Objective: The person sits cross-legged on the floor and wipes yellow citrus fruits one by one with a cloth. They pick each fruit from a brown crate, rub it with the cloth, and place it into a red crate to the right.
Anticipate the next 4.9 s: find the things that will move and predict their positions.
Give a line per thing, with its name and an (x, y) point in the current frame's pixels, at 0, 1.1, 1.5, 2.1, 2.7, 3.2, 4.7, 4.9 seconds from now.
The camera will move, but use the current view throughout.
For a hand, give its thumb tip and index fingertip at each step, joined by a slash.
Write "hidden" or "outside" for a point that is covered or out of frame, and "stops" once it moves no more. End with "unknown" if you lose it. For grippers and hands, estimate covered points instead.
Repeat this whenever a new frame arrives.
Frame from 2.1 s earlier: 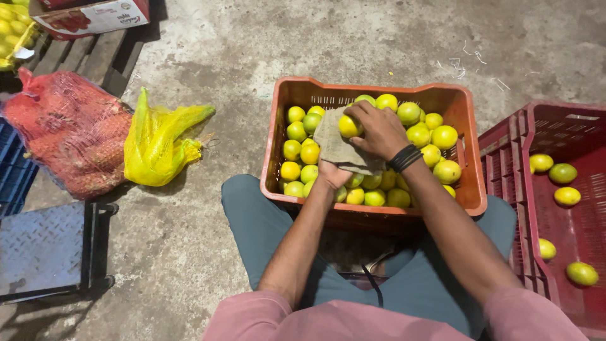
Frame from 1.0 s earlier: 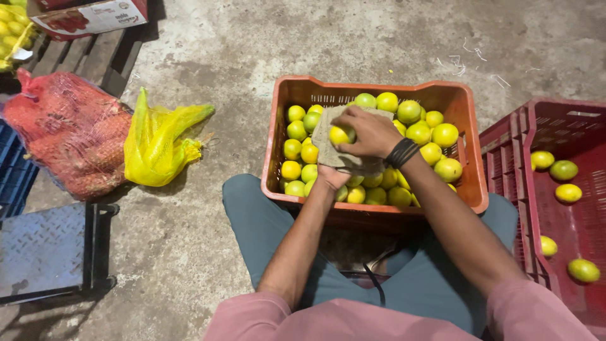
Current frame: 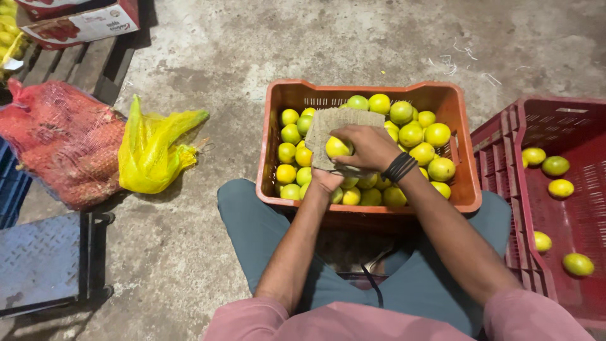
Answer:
grey-beige wiping cloth: (339, 133) (334, 147) (332, 148) (336, 136) (332, 139) (337, 138) stops
yellow citrus fruit: (338, 147) (337, 137) (337, 133) (336, 149) (340, 143) (336, 143) (351, 141) (348, 144)
right hand: (336, 162)/(333, 132) (335, 158)/(334, 128) (334, 154)/(334, 126) (335, 161)/(334, 131) (341, 157)/(336, 128) (334, 158)/(333, 130) (339, 152)/(349, 133) (337, 158)/(342, 129)

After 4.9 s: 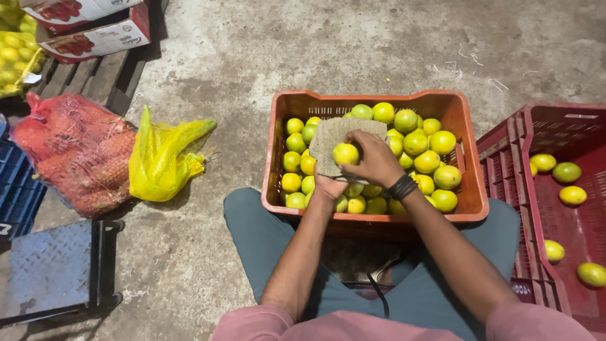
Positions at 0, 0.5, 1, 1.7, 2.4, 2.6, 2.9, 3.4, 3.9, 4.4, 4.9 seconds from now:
yellow citrus fruit: (346, 154) (521, 139) (526, 196) stops
yellow citrus fruit: (415, 143) (415, 143) (415, 143) (402, 137) (346, 157) (344, 143) (343, 159) (343, 161) (341, 148) (347, 149) (350, 149)
right hand: (340, 165)/(345, 137) (503, 149)/(534, 133) (604, 181)/outside (398, 149)/(405, 125) (346, 160)/(347, 144) (343, 161)/(345, 133) (345, 172)/(339, 150) (341, 172)/(339, 148) (340, 159)/(346, 136) (341, 164)/(345, 135) (341, 163)/(351, 134)

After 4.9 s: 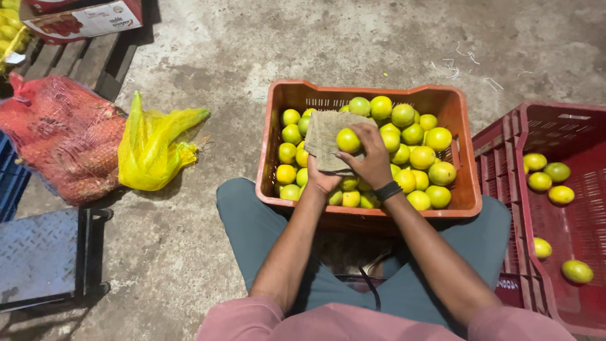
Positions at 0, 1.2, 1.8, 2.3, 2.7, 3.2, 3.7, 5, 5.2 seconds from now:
yellow citrus fruit: (348, 140) (346, 129) (345, 143) (340, 145) (340, 141) (339, 142) (345, 140) (337, 148) (344, 135)
right hand: (338, 155)/(349, 126) (342, 146)/(348, 117) (341, 156)/(343, 129) (338, 158)/(342, 130) (335, 152)/(353, 132) (336, 151)/(349, 129) (345, 151)/(349, 126) (337, 156)/(334, 133) (341, 150)/(341, 123)

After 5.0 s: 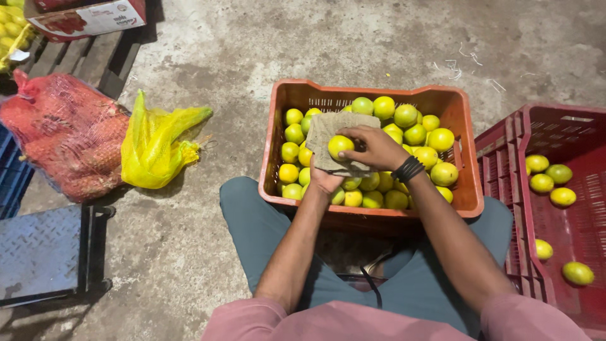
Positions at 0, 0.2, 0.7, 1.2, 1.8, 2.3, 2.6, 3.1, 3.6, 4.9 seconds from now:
yellow citrus fruit: (341, 148) (348, 135) (346, 149) (337, 158) (341, 148) (348, 143) (339, 149) (343, 143) (340, 133) (347, 141)
right hand: (341, 156)/(337, 133) (344, 150)/(345, 123) (345, 163)/(345, 137) (335, 166)/(337, 144) (338, 163)/(341, 135) (341, 156)/(347, 130) (339, 159)/(334, 139) (339, 158)/(341, 134) (335, 147)/(340, 120) (336, 151)/(346, 120)

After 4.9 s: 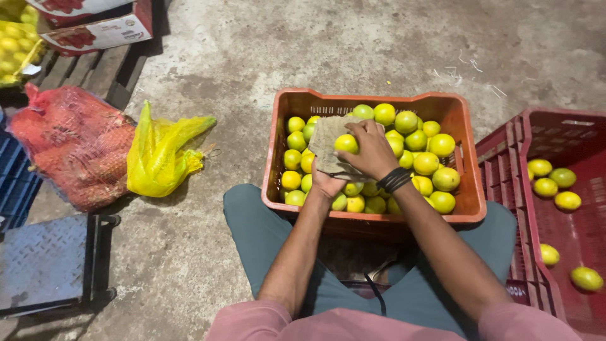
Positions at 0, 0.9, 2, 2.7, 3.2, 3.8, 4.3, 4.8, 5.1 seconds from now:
yellow citrus fruit: (347, 145) (345, 150) (356, 147) (349, 134) (357, 142) (354, 144) (346, 148) (348, 148) (358, 177)
right hand: (337, 155)/(346, 124) (339, 158)/(354, 138) (350, 168)/(348, 140) (349, 151)/(347, 125) (350, 160)/(350, 132) (343, 164)/(346, 133) (342, 165)/(340, 134) (341, 161)/(348, 135) (347, 192)/(352, 165)

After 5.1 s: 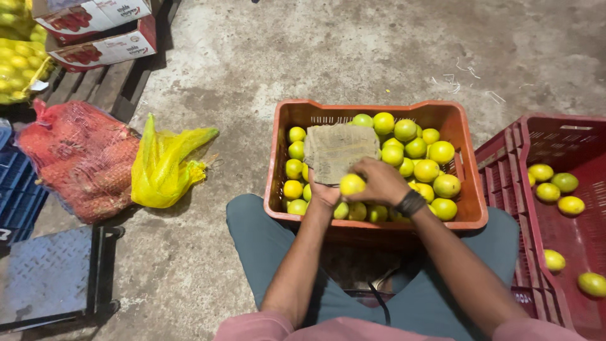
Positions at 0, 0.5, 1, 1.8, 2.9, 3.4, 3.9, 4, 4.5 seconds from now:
grey-beige wiping cloth: (341, 152) (332, 151) (328, 150) (337, 154) (340, 151) (341, 160) (342, 158) stops
yellow citrus fruit: (353, 186) (577, 203) (529, 197) stops
yellow-green citrus fruit: (372, 194) (372, 194) (372, 194) (348, 154) (343, 166) (343, 149) (346, 153) (351, 151) (341, 160)
left hand: (311, 153)/(332, 140) (304, 152)/(323, 137) (301, 156)/(317, 139) (315, 153)/(335, 142) (320, 153)/(340, 144) (329, 155)/(346, 147) (324, 156)/(342, 145) (324, 155)/(340, 144) (319, 154)/(339, 144)
right hand: (346, 200)/(350, 173) (583, 182)/(586, 185) (367, 196)/(371, 176) (353, 156)/(362, 137) (344, 166)/(348, 151) (342, 166)/(345, 137) (349, 158)/(351, 138) (351, 159)/(351, 134) (339, 166)/(341, 144)

